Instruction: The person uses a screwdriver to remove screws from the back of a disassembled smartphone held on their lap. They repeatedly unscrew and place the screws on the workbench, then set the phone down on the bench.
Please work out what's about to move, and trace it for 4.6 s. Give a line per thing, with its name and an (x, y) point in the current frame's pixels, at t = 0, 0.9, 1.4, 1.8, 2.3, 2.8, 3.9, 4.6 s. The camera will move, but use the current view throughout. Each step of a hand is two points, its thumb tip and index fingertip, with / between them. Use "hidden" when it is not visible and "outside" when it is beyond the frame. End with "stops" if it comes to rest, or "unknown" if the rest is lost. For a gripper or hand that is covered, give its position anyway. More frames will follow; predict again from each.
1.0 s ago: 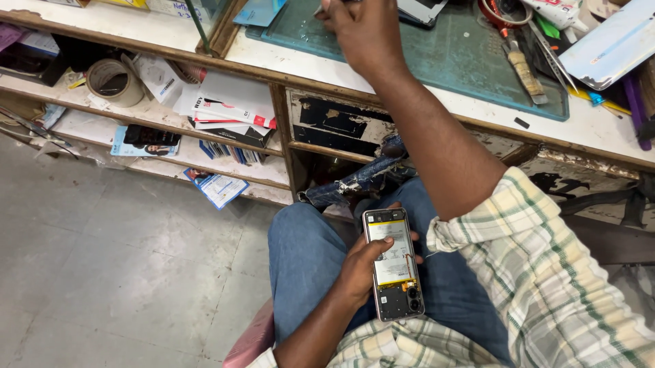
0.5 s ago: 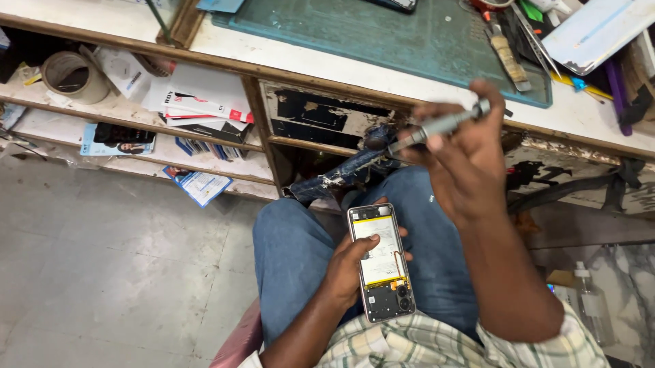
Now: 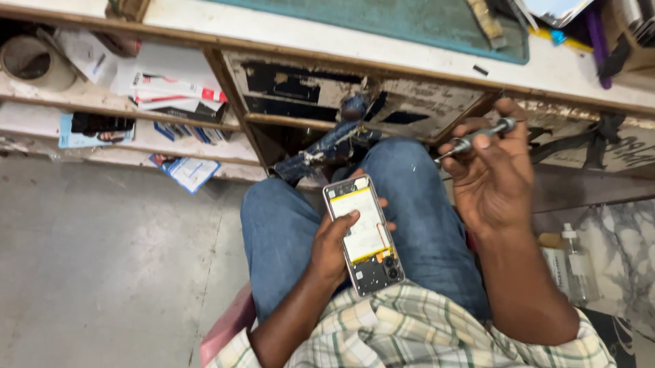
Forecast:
grey precision screwdriver: (476, 140) (419, 161) (419, 162) (417, 165) (418, 165) (418, 166) (408, 183) (401, 178)
right hand: (480, 136)/(500, 103) (403, 169)/(441, 124) (401, 172)/(440, 125) (400, 176)/(439, 128) (401, 175)/(440, 129) (398, 177)/(434, 133) (391, 186)/(420, 157) (389, 191)/(399, 150)

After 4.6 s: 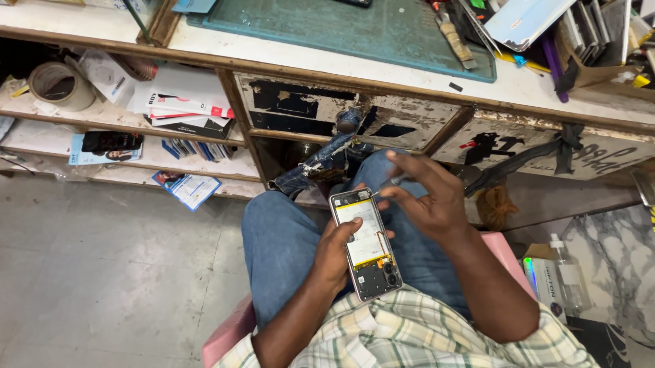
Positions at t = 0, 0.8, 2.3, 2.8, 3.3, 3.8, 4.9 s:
opened smartphone with exposed battery: (365, 243) (368, 245) (373, 246) (369, 242) (360, 237) (357, 235) (339, 175)
grey precision screwdriver: (393, 180) (395, 178) (391, 181) (424, 152) outside outside (408, 176)
left hand: (358, 221)/(364, 187) (360, 222)/(363, 188) (362, 222)/(368, 188) (357, 220)/(362, 184) (347, 215)/(349, 180) (345, 213)/(347, 179) (322, 157)/(301, 113)
right hand: (383, 193)/(390, 153) (384, 187)/(392, 151) (387, 195)/(388, 152) (408, 164)/(440, 109) outside outside (375, 198)/(374, 154)

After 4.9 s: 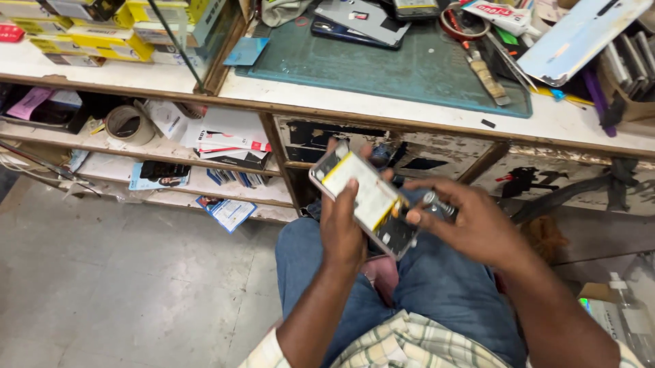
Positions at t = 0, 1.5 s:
opened smartphone with exposed battery: (366, 199) (392, 72)
grey precision screwdriver: (432, 202) (447, 77)
left hand: (352, 182)/(334, 144) (353, 77)/(358, 75)
right hand: (400, 222)/(400, 181) (423, 110)/(435, 54)

